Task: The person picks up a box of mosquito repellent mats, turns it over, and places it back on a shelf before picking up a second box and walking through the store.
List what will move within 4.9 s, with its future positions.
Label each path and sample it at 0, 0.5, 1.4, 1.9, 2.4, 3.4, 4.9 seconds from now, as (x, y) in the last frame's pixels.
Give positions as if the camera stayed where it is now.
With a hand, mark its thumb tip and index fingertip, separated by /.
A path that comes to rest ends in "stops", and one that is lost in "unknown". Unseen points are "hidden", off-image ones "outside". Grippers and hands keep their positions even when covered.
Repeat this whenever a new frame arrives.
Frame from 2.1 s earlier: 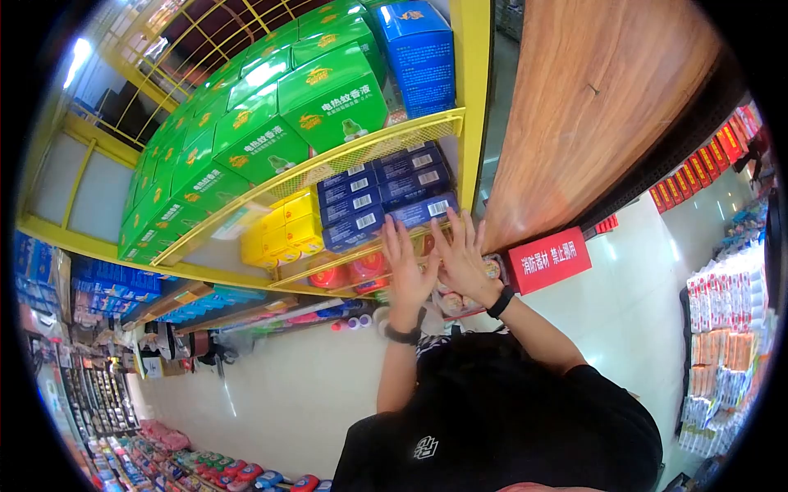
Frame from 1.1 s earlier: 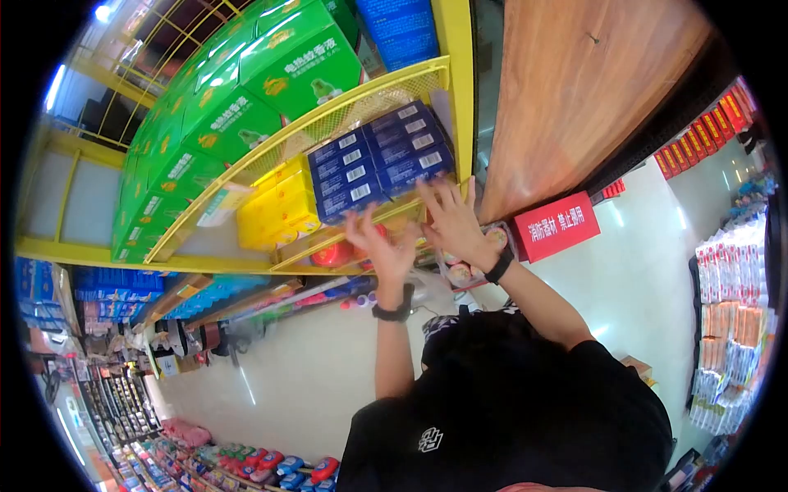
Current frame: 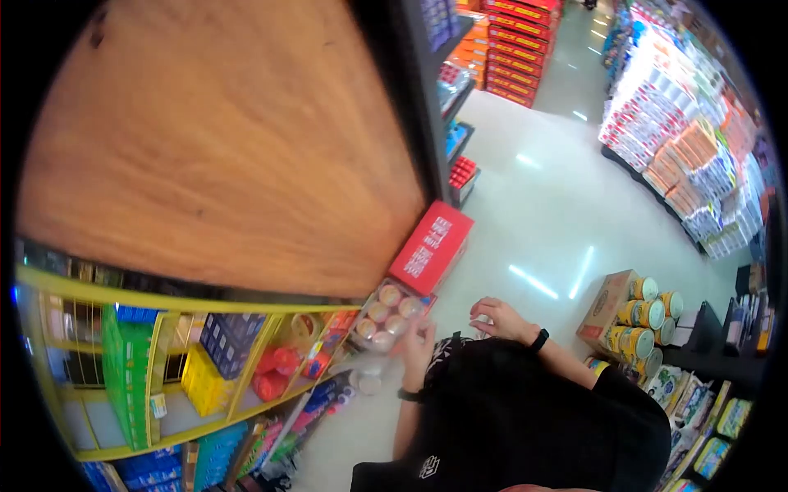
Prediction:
left hand: (428, 320)/(426, 322) (516, 286)/(512, 278) (572, 219)/(568, 210) (566, 172)/(558, 166) (571, 127)/(561, 125) (542, 101)/(530, 106) (583, 115)/(582, 131)
right hand: (471, 321)/(479, 319) (563, 297)/(561, 295) (590, 234)/(587, 229) (581, 174)/(578, 170) (586, 129)/(584, 130) (555, 93)/(552, 95) (561, 102)/(562, 106)

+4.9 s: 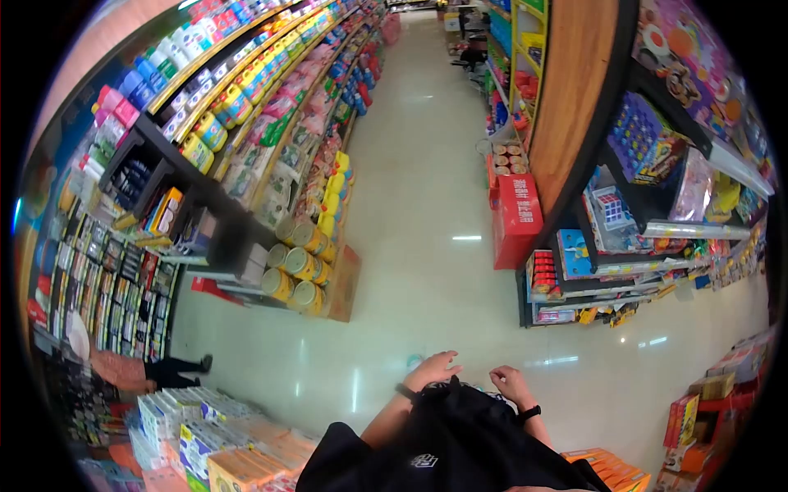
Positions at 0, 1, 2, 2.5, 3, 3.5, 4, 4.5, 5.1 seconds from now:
left hand: (462, 365)/(456, 350) (443, 355)/(437, 341) (422, 345)/(416, 334) (376, 341)/(372, 331) (373, 354)/(367, 346) (353, 366)/(349, 362) (274, 369)/(279, 373) (219, 378)/(220, 380) (182, 338)/(182, 336)
right hand: (496, 373)/(492, 372) (480, 365)/(477, 363) (463, 355)/(460, 355) (421, 342)/(418, 341) (399, 348)/(402, 348) (389, 333)/(387, 337) (314, 337)/(322, 332) (230, 357)/(231, 356) (181, 325)/(180, 323)

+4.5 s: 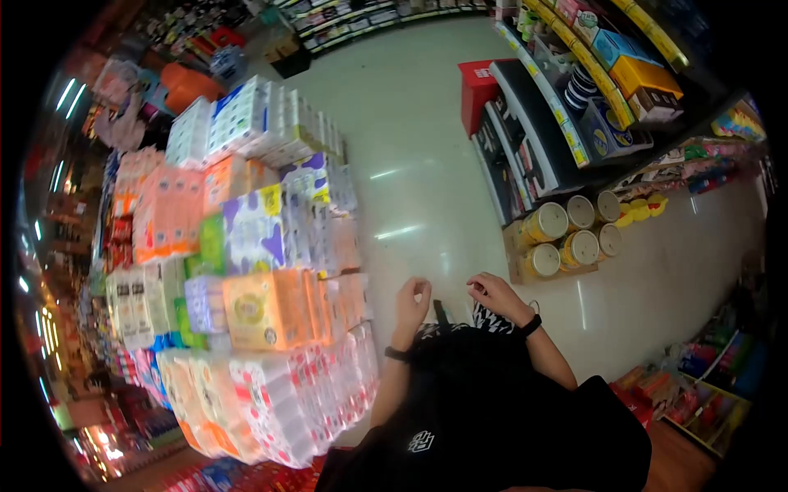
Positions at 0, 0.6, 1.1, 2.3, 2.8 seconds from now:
left hand: (428, 282)/(425, 281) (430, 144)/(432, 141) (370, 91)/(369, 94) (314, 28)/(311, 32) (262, 44)/(259, 50)
right hand: (473, 289)/(473, 284) (455, 137)/(452, 129) (397, 78)/(394, 74) (322, 21)/(322, 22) (281, 32)/(279, 35)

